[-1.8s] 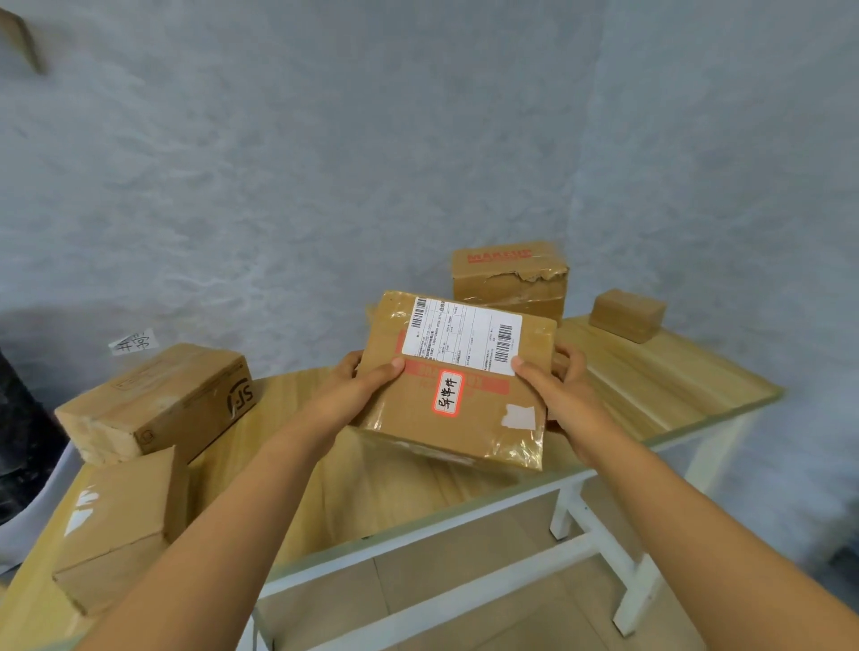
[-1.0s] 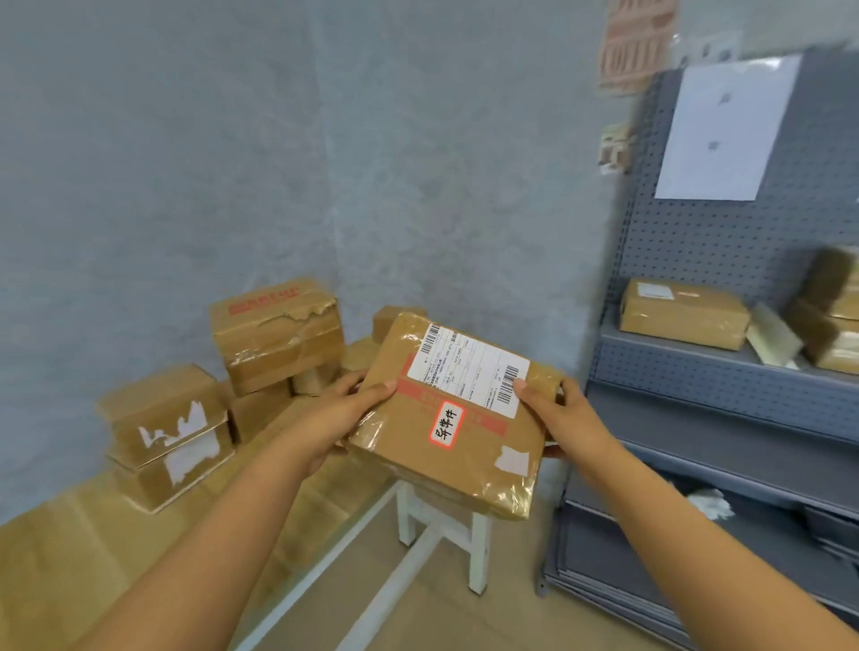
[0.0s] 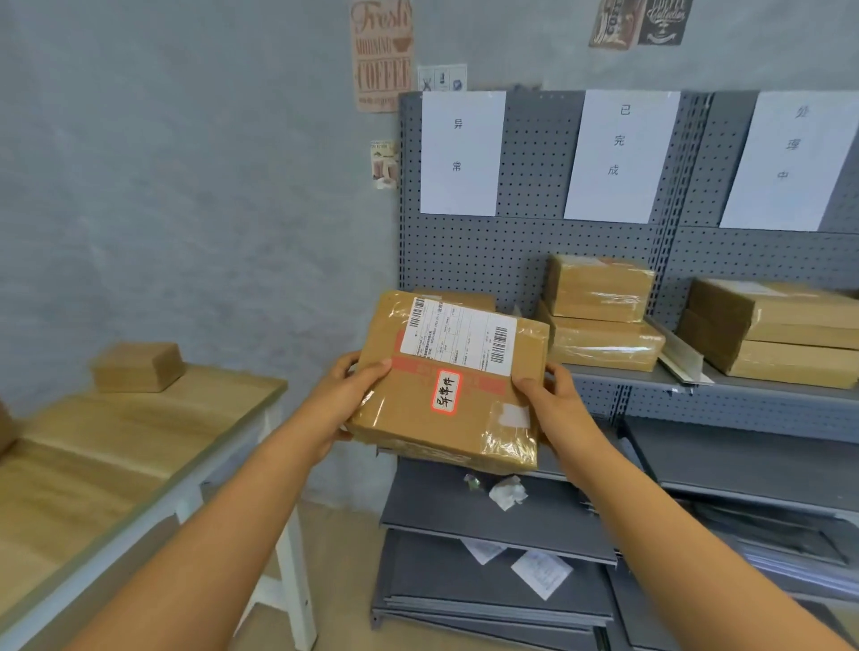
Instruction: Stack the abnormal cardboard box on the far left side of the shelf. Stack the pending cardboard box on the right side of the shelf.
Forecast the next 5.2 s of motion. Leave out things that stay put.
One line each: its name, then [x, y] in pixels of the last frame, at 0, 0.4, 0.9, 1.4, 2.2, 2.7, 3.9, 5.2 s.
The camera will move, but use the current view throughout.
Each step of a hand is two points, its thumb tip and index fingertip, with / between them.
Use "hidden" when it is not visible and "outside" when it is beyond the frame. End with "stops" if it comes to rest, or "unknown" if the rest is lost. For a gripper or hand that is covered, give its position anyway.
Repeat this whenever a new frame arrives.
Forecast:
taped cardboard box with red stripe and abnormal sticker: [451, 381] [430, 280] [457, 253] [456, 259] [456, 261] [456, 261] hidden hidden
torn MAKEUP cardboard box with pending sticker: outside outside outside outside outside outside outside [10, 388]
left hand: [388, 355]/[375, 351] [388, 279]/[377, 282] [424, 248]/[417, 255] [431, 256]/[425, 263] [365, 261]/[361, 252] [229, 352]/[211, 341] outside outside
right hand: [516, 375]/[532, 357] [478, 287]/[493, 275] [492, 258]/[502, 253] [486, 256]/[484, 265] [400, 254]/[392, 241] [282, 337]/[263, 320] outside [32, 310]/[12, 309]

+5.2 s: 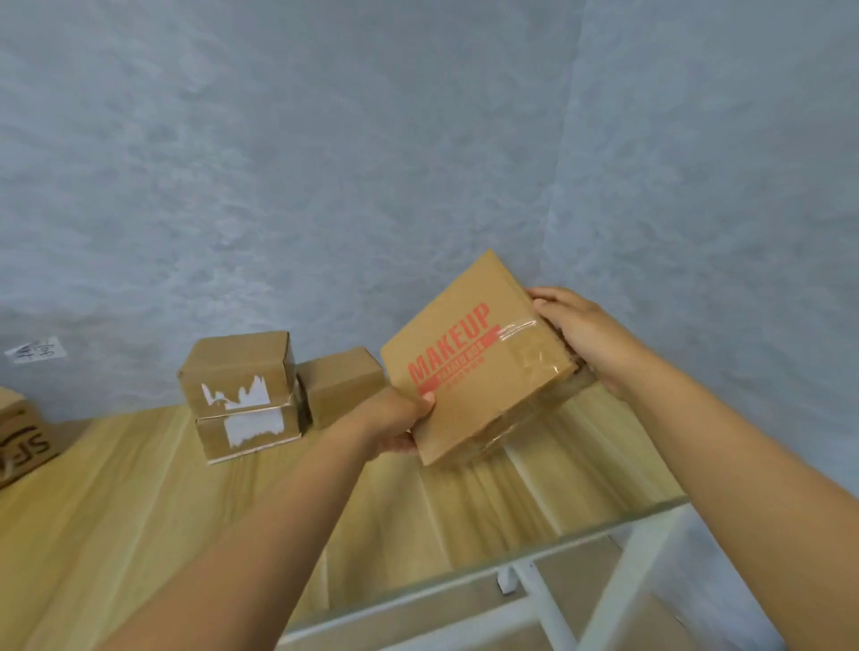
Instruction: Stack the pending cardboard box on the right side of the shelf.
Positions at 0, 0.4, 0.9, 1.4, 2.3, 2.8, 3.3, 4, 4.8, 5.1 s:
torn MAKEUP cardboard box with pending sticker: [481, 360] [463, 421] [419, 424] [341, 450] [391, 380] [445, 351] [514, 364] outside hidden hidden
left hand: [435, 395]/[439, 395] [420, 458]/[414, 465] [366, 377]/[357, 381] [286, 382]/[282, 423] [277, 354]/[320, 371] [333, 330]/[360, 334] [427, 351]/[402, 324] [754, 533]/[701, 462] unknown
right hand: [534, 300]/[517, 291] [498, 361]/[474, 356] [439, 389]/[469, 333] [344, 448]/[344, 415] [474, 343]/[484, 332] [534, 327]/[541, 302] [611, 345]/[605, 320] outside unknown

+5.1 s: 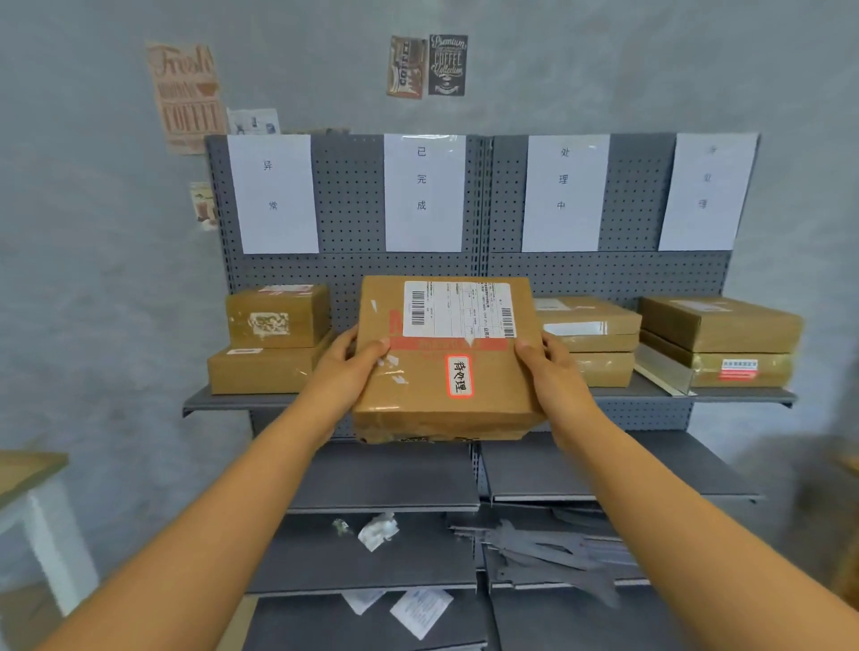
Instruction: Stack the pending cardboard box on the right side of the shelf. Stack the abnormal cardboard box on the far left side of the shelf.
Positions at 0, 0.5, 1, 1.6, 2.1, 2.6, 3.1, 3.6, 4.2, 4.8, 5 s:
torn MAKEUP cardboard box with pending sticker: [448, 357] [584, 332] [767, 319] [779, 267] [755, 255] [741, 273] [743, 279] hidden hidden hidden hidden
left hand: [385, 335]/[377, 326] [531, 312]/[516, 305] [699, 298]/[673, 295] [711, 254]/[683, 260] [705, 246]/[694, 254] [695, 258]/[685, 261] [677, 255]/[667, 255] [643, 357]/[618, 346] [529, 581]/[475, 570] unknown
right hand: [520, 338]/[525, 327] [649, 325]/[653, 317] [821, 313]/[815, 308] [815, 256]/[808, 253] [768, 241]/[760, 241] [742, 259]/[737, 263] [718, 249]/[705, 237] [648, 340]/[625, 328] [524, 473]/[482, 450] outside outside

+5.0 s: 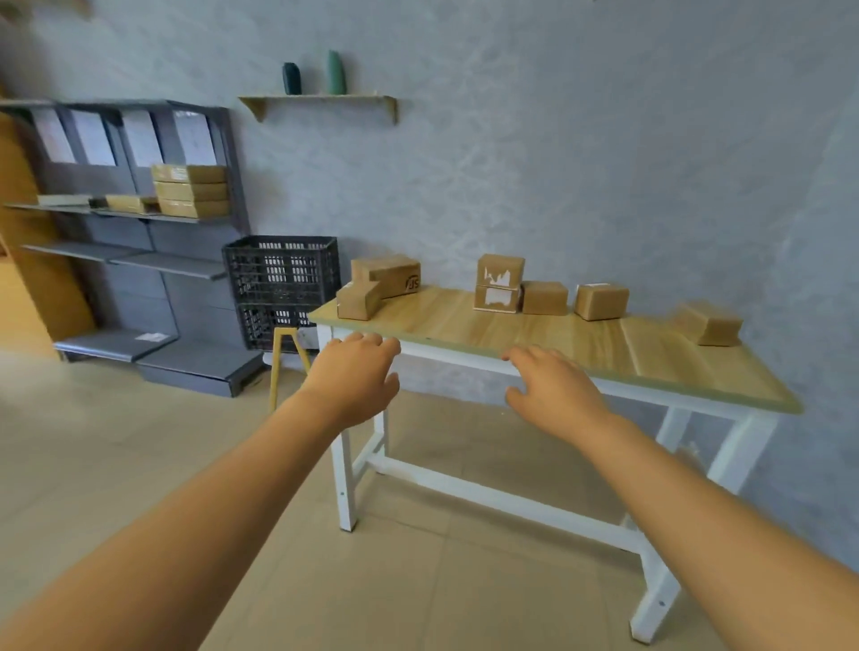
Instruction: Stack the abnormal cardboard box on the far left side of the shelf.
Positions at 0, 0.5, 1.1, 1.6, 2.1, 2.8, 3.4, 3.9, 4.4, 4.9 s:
SF Express cardboard box: [387, 275] [387, 275] [387, 275] [387, 276] [391, 284] [416, 235] [423, 232] [412, 229] [423, 236] [421, 269]
left hand: [397, 366]/[395, 346] [350, 295]/[349, 284] [376, 261]/[375, 256] [364, 259]/[353, 265] [372, 260]/[365, 271] [381, 208]/[388, 216] [383, 216]/[390, 218] [378, 224]/[382, 218] [394, 222]/[392, 226] [402, 249]/[393, 246]
right hand: [511, 384]/[502, 351] [424, 306]/[420, 288] [422, 273]/[420, 262] [411, 258]/[416, 253] [404, 260]/[414, 265] [451, 215]/[440, 230] [446, 207]/[444, 218] [428, 221]/[437, 215] [438, 223]/[447, 217] [430, 245]/[444, 247]

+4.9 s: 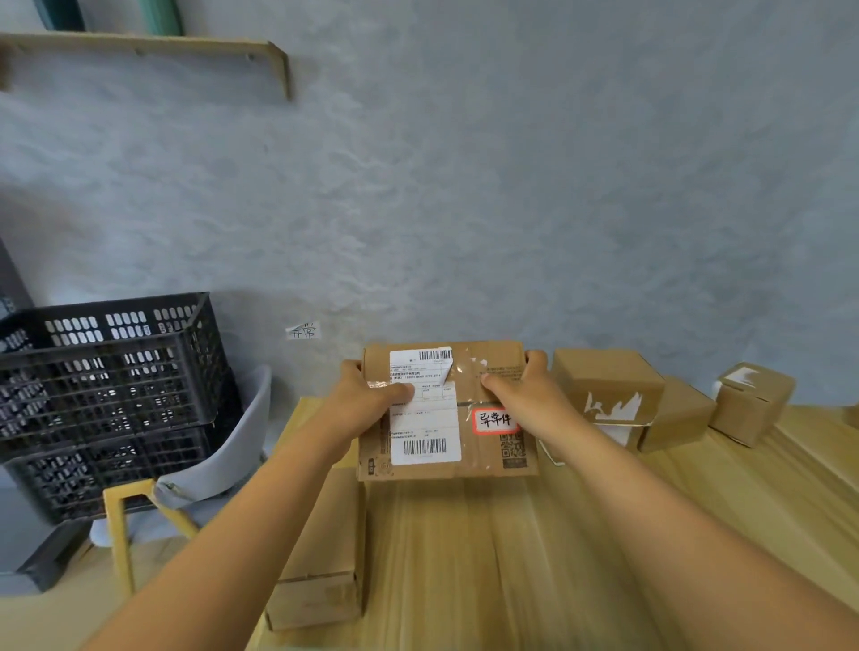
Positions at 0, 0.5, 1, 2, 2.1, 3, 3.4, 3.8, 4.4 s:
SF Express cardboard box: [447, 409] [461, 446] [456, 449] [456, 449] [462, 457] outside hidden hidden hidden
left hand: [413, 388]/[377, 371] [423, 424]/[396, 403] [416, 431]/[392, 386] [415, 428]/[383, 399] [421, 427]/[395, 415] outside outside unknown
right hand: [483, 371]/[509, 365] [464, 407]/[520, 389] [450, 415]/[503, 380] [500, 419]/[531, 400] [516, 438]/[526, 431] outside unknown

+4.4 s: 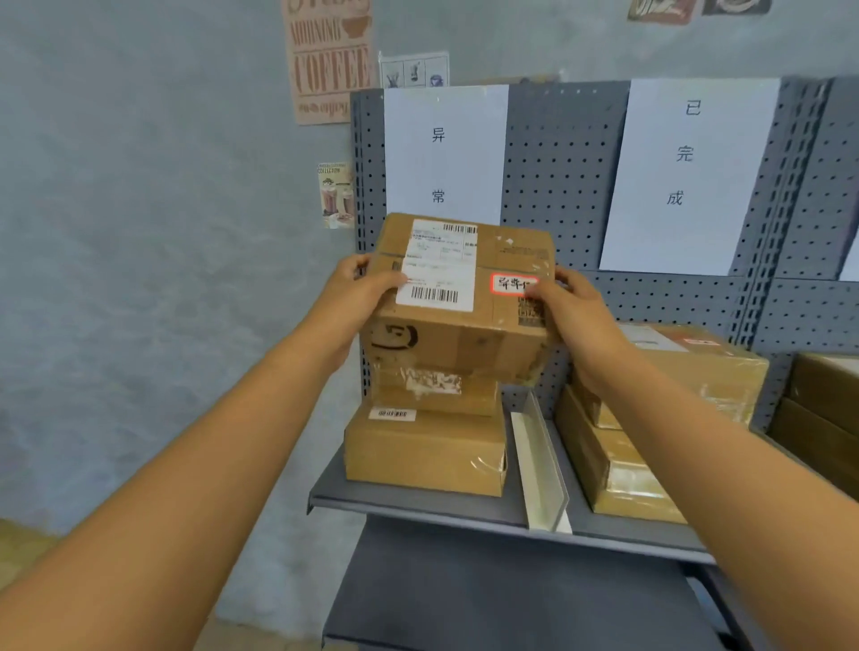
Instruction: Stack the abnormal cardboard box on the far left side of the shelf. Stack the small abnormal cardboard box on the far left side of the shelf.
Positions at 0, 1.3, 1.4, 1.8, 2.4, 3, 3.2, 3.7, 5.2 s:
SF Express cardboard box: [460, 298] [437, 293] [437, 293] [437, 293] hidden hidden hidden hidden hidden
left hand: [404, 277]/[385, 261] [340, 272]/[336, 267] [299, 297]/[296, 283] outside unknown
right hand: [528, 280]/[533, 265] [398, 255]/[393, 230] [354, 287]/[343, 260] [135, 492]/[111, 450] unknown

